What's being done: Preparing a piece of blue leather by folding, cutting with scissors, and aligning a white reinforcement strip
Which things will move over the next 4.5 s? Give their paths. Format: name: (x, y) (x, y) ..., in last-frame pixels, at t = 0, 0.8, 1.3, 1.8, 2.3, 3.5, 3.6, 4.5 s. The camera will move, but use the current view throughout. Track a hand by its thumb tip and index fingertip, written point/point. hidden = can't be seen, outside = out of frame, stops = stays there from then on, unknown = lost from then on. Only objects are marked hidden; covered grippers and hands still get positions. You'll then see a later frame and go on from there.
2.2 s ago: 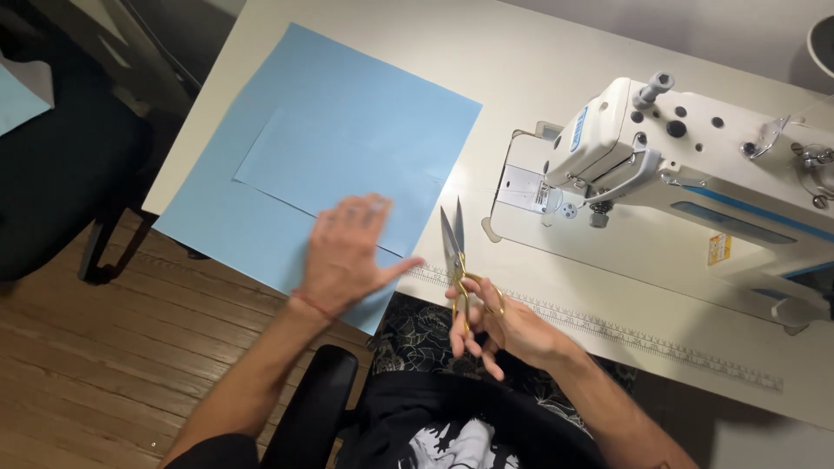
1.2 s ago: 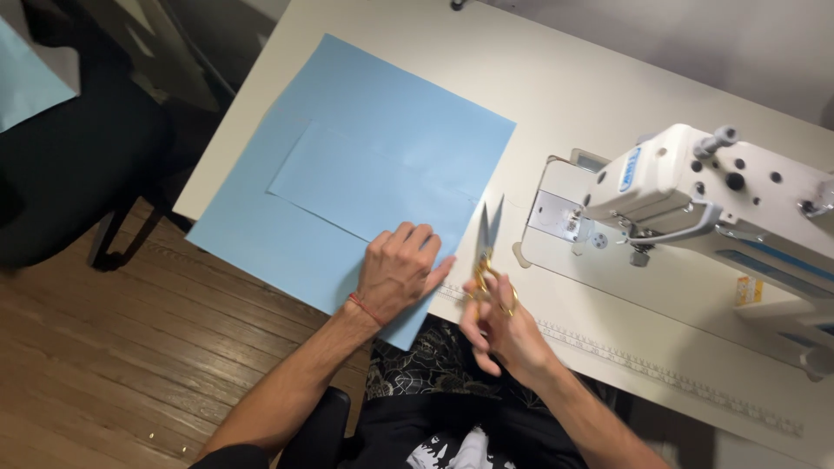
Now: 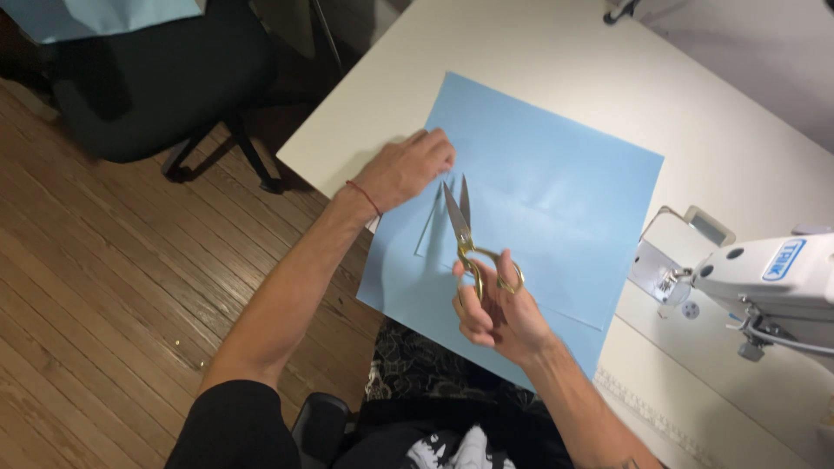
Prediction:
light blue leather panel: (511, 228) (513, 228) (515, 235) (435, 187) (466, 213) (475, 206) (474, 206) (463, 208)
gold-handled scissors: (467, 242) (549, 337) (495, 397) (672, 265) (632, 313) (481, 146) (478, 138) (614, 218)
left hand: (455, 169)/(440, 164) (263, 83)/(258, 53) (368, 288)/(383, 296) (451, 205)/(424, 109) (422, 149)/(423, 111) (426, 107)/(416, 118) (424, 107)/(414, 119) (512, 112)/(488, 112)
right hand: (513, 246)/(451, 271) (557, 396)/(530, 385) (463, 387)/(513, 374) (575, 244)/(637, 256) (579, 337)/(575, 321) (487, 186)/(501, 156) (490, 180)/(497, 149) (612, 264)/(624, 255)

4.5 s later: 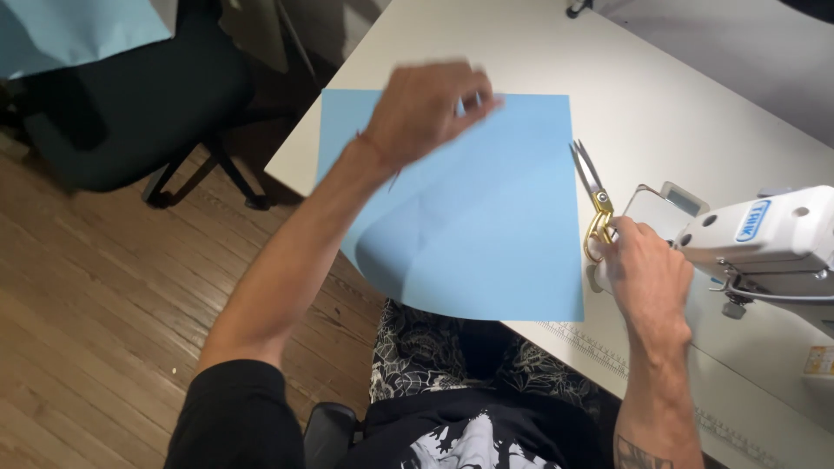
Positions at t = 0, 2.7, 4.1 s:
right hand: (605, 242)/(615, 233) outside/(311, 433) (543, 360)/(541, 307)

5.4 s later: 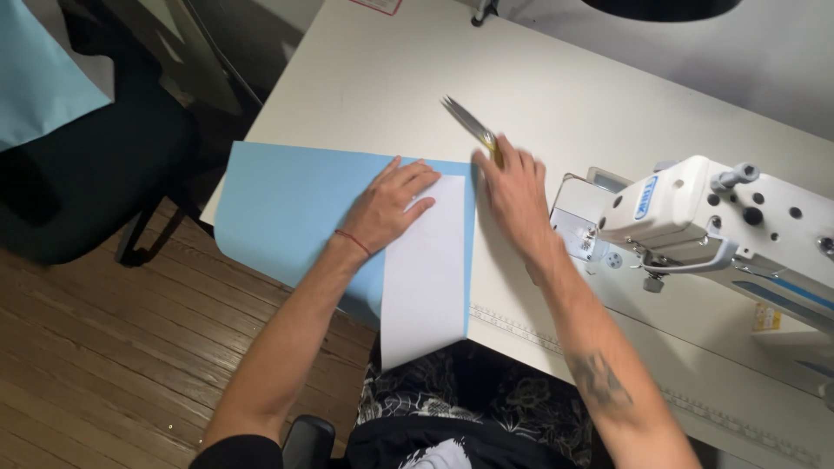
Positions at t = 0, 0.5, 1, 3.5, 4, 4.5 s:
light blue leather panel: (349, 241) (349, 243) (350, 246) (400, 265) (401, 263) (405, 273)
gold-handled scissors: (490, 141) (471, 101) (471, 101) hidden hidden hidden
white strip with black end: (425, 287) (426, 291) (417, 299) (484, 323) (484, 322) (490, 329)
right hand: (492, 177)/(477, 159) (441, 381)/(436, 384) (426, 373)/(439, 338) (506, 417)/(507, 416) (513, 418)/(507, 418) (514, 417)/(519, 430)

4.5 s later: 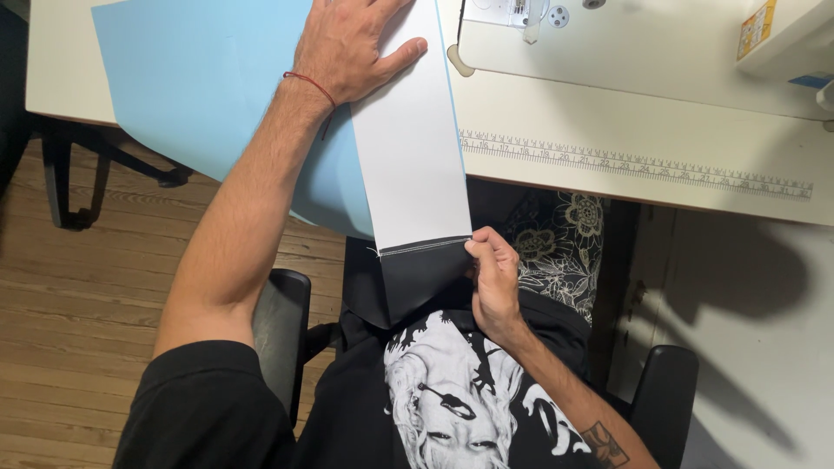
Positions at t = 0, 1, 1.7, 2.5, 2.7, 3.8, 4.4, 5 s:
light blue leather panel: (278, 102) (276, 105) (276, 103) (276, 105) (276, 103) (280, 108) (276, 113) (284, 118)
white strip with black end: (412, 150) (412, 152) (411, 153) (409, 153) (410, 152) (408, 145) (394, 162) (399, 166)
right hand: (467, 243)/(472, 254) (467, 245)/(468, 256) (466, 242)/(468, 258) (468, 244)/(468, 255) (466, 243)/(466, 253) (467, 243)/(468, 258) (447, 271)/(453, 284) (449, 269)/(455, 282)

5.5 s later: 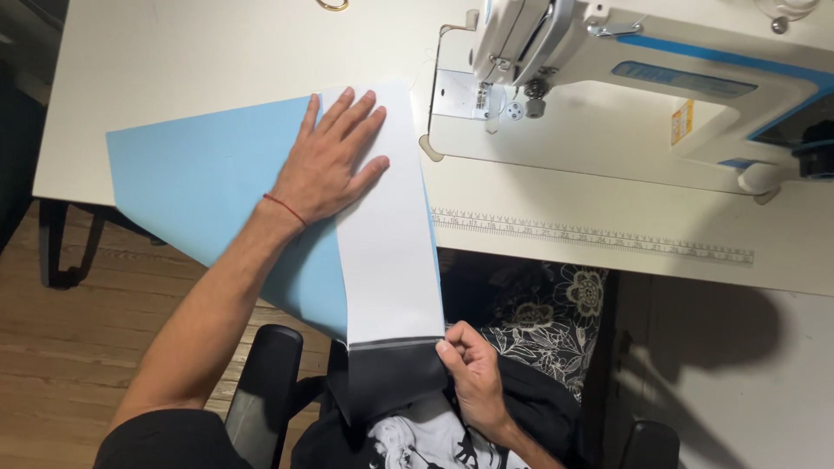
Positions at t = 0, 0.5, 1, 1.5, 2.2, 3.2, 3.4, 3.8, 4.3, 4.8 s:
light blue leather panel: (280, 211) (318, 238) (335, 219) (334, 213) (331, 206) (326, 197) stops
white strip with black end: (387, 244) (418, 290) (432, 273) (431, 264) (430, 256) (424, 249) stops
left hand: (386, 161)/(384, 109) (440, 212)/(437, 163) (458, 197)/(455, 152) (460, 195)/(473, 135) (460, 187)/(474, 127) (455, 181)/(468, 121) (455, 180)/(470, 120) (453, 178)/(468, 118) (453, 178)/(468, 117) (463, 176)/(474, 121)
right hand: (440, 341)/(447, 355) (457, 401)/(468, 411) (460, 387)/(474, 400) (459, 379)/(471, 393) (457, 372)/(470, 386) (451, 367)/(463, 380) (451, 366)/(463, 380) (451, 363)/(463, 377) (451, 361)/(463, 376) (448, 357)/(459, 372)

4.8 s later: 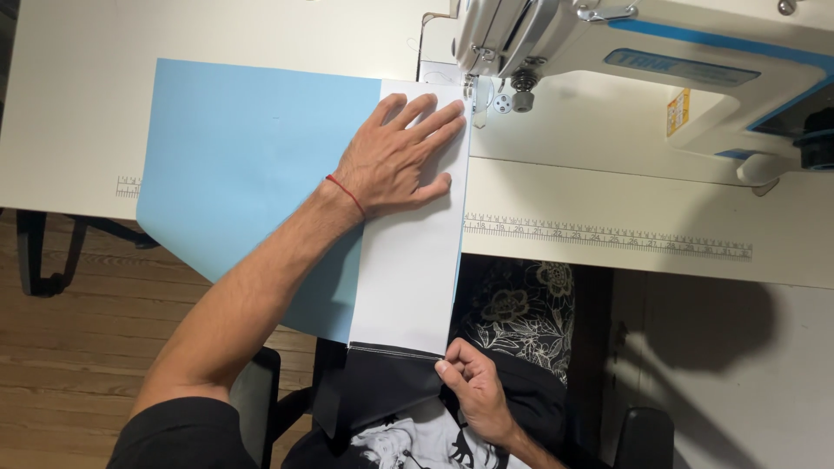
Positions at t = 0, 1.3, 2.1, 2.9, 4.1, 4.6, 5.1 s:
left hand: (450, 175)/(460, 117) (455, 219)/(465, 116) (451, 223)/(461, 118) (451, 225)/(461, 121) (453, 220)/(463, 120) (453, 210)/(463, 121) (452, 202)/(468, 117)
right hand: (439, 362)/(450, 377) (445, 351)/(453, 365) (682, 196)/(694, 181) (669, 204)/(708, 180) (438, 302)/(448, 319) (440, 309)/(441, 321) (440, 306)/(440, 319)

